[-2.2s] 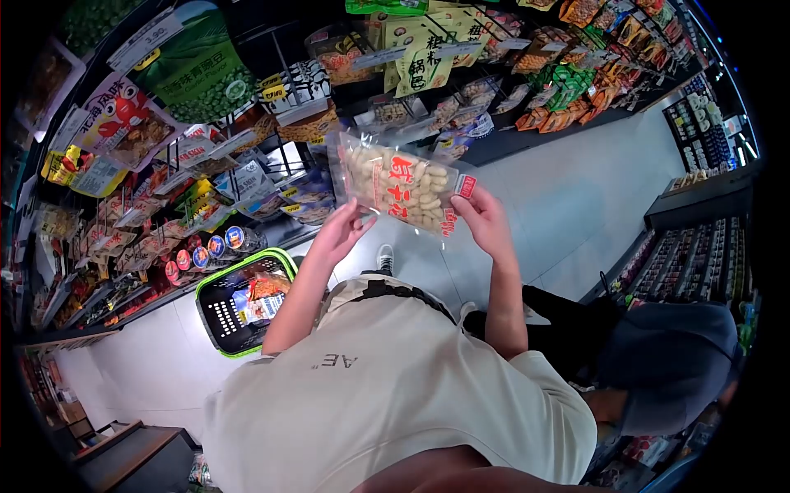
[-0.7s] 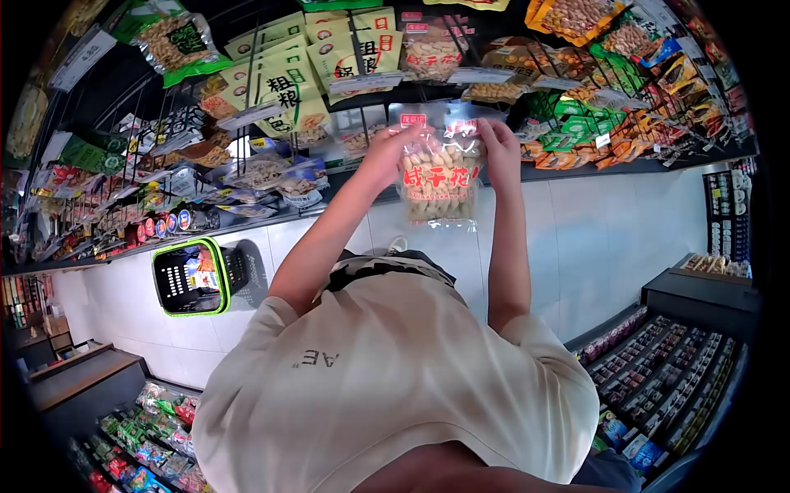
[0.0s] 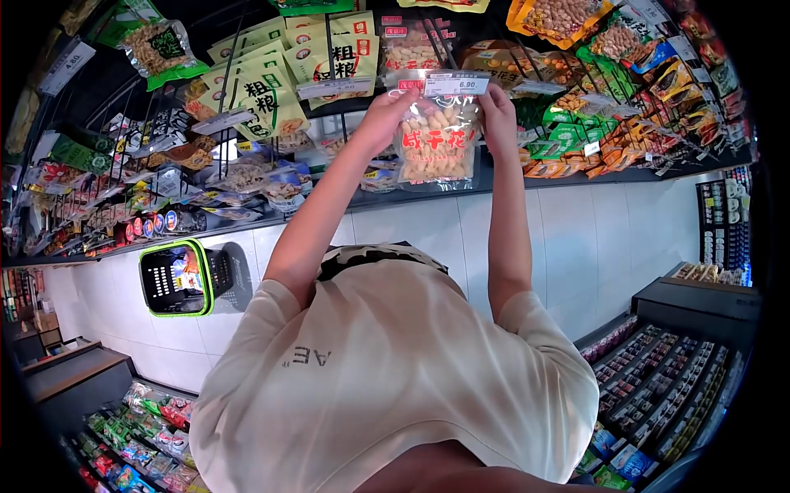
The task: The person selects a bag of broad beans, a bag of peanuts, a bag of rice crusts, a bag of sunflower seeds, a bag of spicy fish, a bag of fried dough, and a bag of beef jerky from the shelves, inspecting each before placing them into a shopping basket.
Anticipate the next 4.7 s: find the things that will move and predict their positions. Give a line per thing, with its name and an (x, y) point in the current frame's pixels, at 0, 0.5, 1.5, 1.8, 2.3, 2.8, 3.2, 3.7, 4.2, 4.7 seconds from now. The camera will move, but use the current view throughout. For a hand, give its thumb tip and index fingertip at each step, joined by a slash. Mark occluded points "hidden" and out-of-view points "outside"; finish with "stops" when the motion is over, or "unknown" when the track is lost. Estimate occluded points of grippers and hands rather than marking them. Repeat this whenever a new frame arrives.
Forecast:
clear bag of peanuts with red lettering: (437, 136) (437, 127) (428, 107) (429, 81) (417, 82) (417, 82) (417, 82) (417, 82) (417, 82) hidden
left hand: (415, 88)/(428, 98) (418, 79)/(434, 97) (411, 66)/(400, 79) (404, 61)/(387, 64) (348, 198)/(351, 194) (262, 283)/(267, 285) (236, 307)/(239, 308) (234, 345)/(239, 346) (208, 353)/(214, 353) (184, 359)/(188, 357)
right hand: (480, 89)/(473, 85) (479, 85)/(473, 82) (466, 60)/(461, 61) (462, 53)/(458, 55) (405, 175)/(403, 176) (337, 241)/(340, 244) (313, 253)/(317, 255) (270, 256)/(276, 257) (235, 261)/(241, 261) (195, 265)/(200, 268)

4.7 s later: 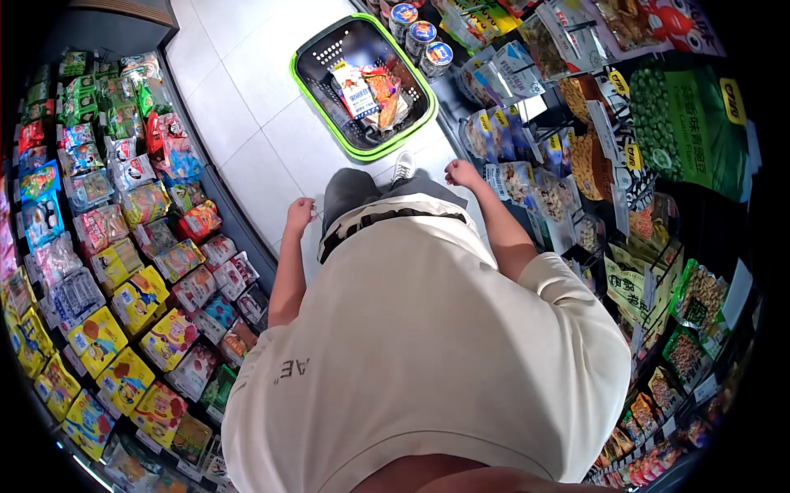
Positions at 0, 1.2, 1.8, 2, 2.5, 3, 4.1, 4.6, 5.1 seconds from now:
clear bag of orange rice crusts: hidden (388, 101) (388, 101) (388, 101) (390, 97) (396, 93) (400, 89) (523, 178) (567, 222)
left hand: (311, 200)/(315, 201) (273, 113)/(275, 117) (317, 119)/(320, 122) (351, 113)/(356, 108) (394, 82)/(403, 76) (392, 76)/(395, 59) (390, 35)/(401, 54) (533, 126)/(532, 142) (596, 192)/(597, 194)
right hand: (448, 168)/(445, 172) (378, 175)/(374, 178) (391, 157)/(393, 156) (393, 123)/(398, 124) (394, 89)/(404, 91) (411, 95)/(409, 93) (444, 103)/(442, 95) (564, 211)/(561, 198) (596, 259)/(597, 247)

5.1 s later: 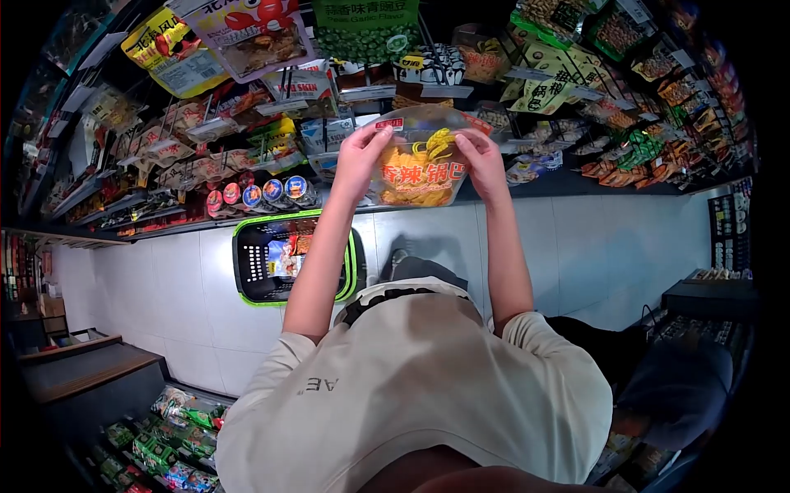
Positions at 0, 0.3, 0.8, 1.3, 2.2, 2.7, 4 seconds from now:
clear bag of orange rice crusts: (420, 160) (478, 158) (517, 127) (518, 112) stops
left hand: (389, 131)/(397, 127) (459, 124)/(463, 126) (499, 95)/(498, 98) (498, 80)/(494, 79) (505, 85)/(500, 86) (493, 88)/(481, 86) (492, 82)/(488, 93)
right hand: (460, 139)/(453, 134) (512, 136)/(507, 134) (541, 104)/(535, 105) (541, 90)/(533, 88) (544, 96)/(538, 92) (539, 84)/(533, 84) (537, 89)/(534, 86)

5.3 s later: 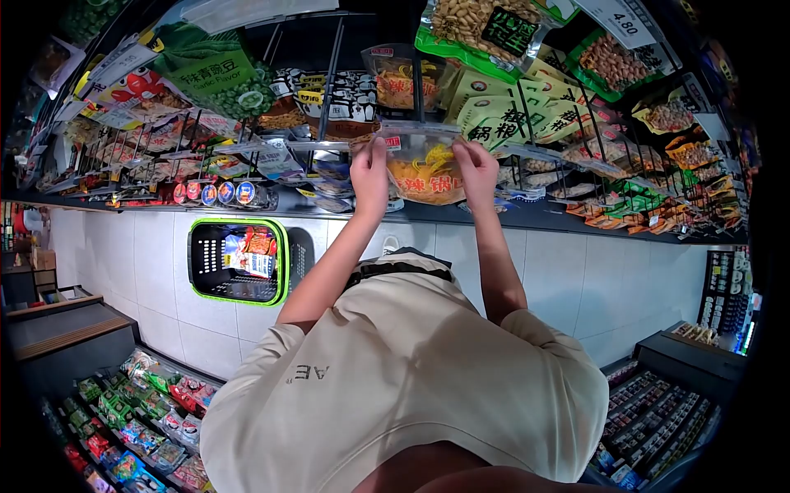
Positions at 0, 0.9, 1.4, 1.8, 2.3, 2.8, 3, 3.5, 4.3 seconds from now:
clear bag of orange rice crusts: (423, 166) (424, 158) (423, 159) (424, 154) (420, 120) (410, 103) stops
left hand: (379, 141)/(385, 141) (382, 133)/(379, 132) (389, 134)/(381, 134) (402, 126)/(377, 125) (407, 107)/(384, 90) (414, 151)/(413, 145) (386, 200)/(391, 198) (277, 255)/(280, 257) (241, 310)/(244, 314)
right hand: (455, 148)/(453, 144) (459, 133)/(456, 131) (454, 137)/(455, 125) (452, 134)/(450, 132) (444, 100)/(444, 94) (435, 112)/(447, 106) (433, 139)/(447, 127) (350, 236)/(351, 230) (326, 289)/(327, 288)

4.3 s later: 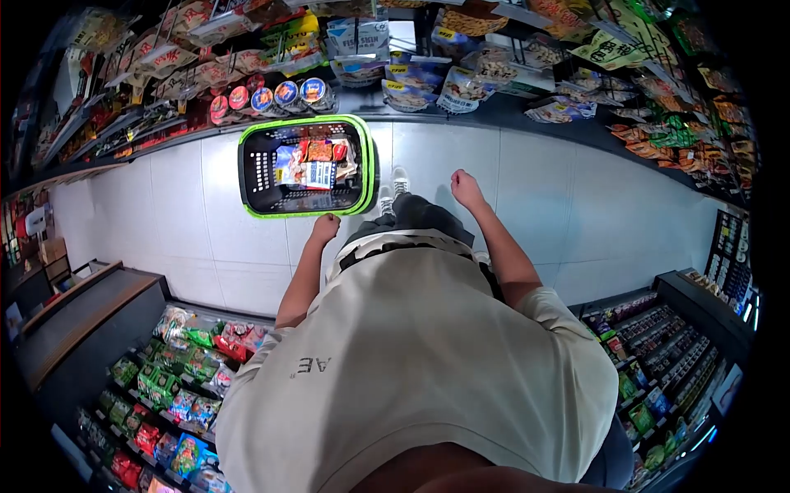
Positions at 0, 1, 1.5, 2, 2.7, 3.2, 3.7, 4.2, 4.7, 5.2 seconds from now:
white and brown bag of sunflower seeds: (349, 153) (349, 153) (349, 153) (346, 150) (285, 164) (223, 207) (226, 207) (230, 196) (254, 187) (368, 118)
left hand: (337, 216)/(337, 222) (271, 213)/(274, 216) (302, 196)/(303, 194) (344, 150)/(343, 153) (264, 165)/(268, 166) (181, 213)/(186, 214) (179, 227)/(187, 217) (174, 191)/(193, 192) (199, 189)/(215, 182) (321, 104)/(336, 103)
right hand: (455, 177)/(454, 175) (357, 172)/(360, 170) (342, 161)/(351, 157) (344, 160)/(347, 161) (291, 172)/(303, 151) (211, 219)/(215, 205) (207, 231)/(211, 220) (211, 218)/(220, 202) (243, 209)/(250, 193) (394, 108)/(393, 101)

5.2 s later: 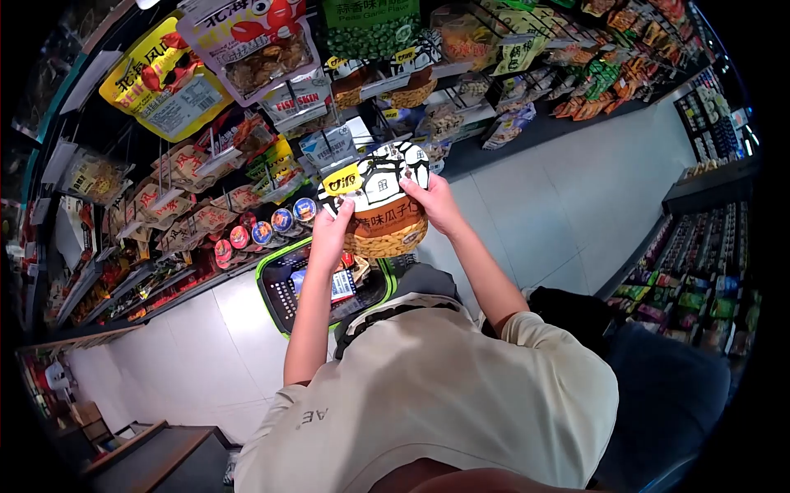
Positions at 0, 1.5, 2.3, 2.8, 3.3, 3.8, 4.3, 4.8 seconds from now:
white and brown bag of sunflower seeds: (381, 202) (394, 121) (383, 115) (369, 98) (369, 98) (369, 98) (369, 98) hidden
left hand: (347, 201)/(356, 198) (362, 100)/(368, 103) (354, 91)/(359, 101) (353, 140)/(351, 144) (338, 327)/(339, 329) (312, 341)/(317, 341) (302, 353)/(308, 353) (312, 370)/(316, 371)
right hand: (404, 182)/(398, 179) (406, 91)/(402, 94) (394, 86)/(395, 87) (398, 102)/(404, 98) (428, 223)/(428, 221) (408, 256)/(409, 258) (416, 284)/(419, 286) (405, 288)/(405, 291)

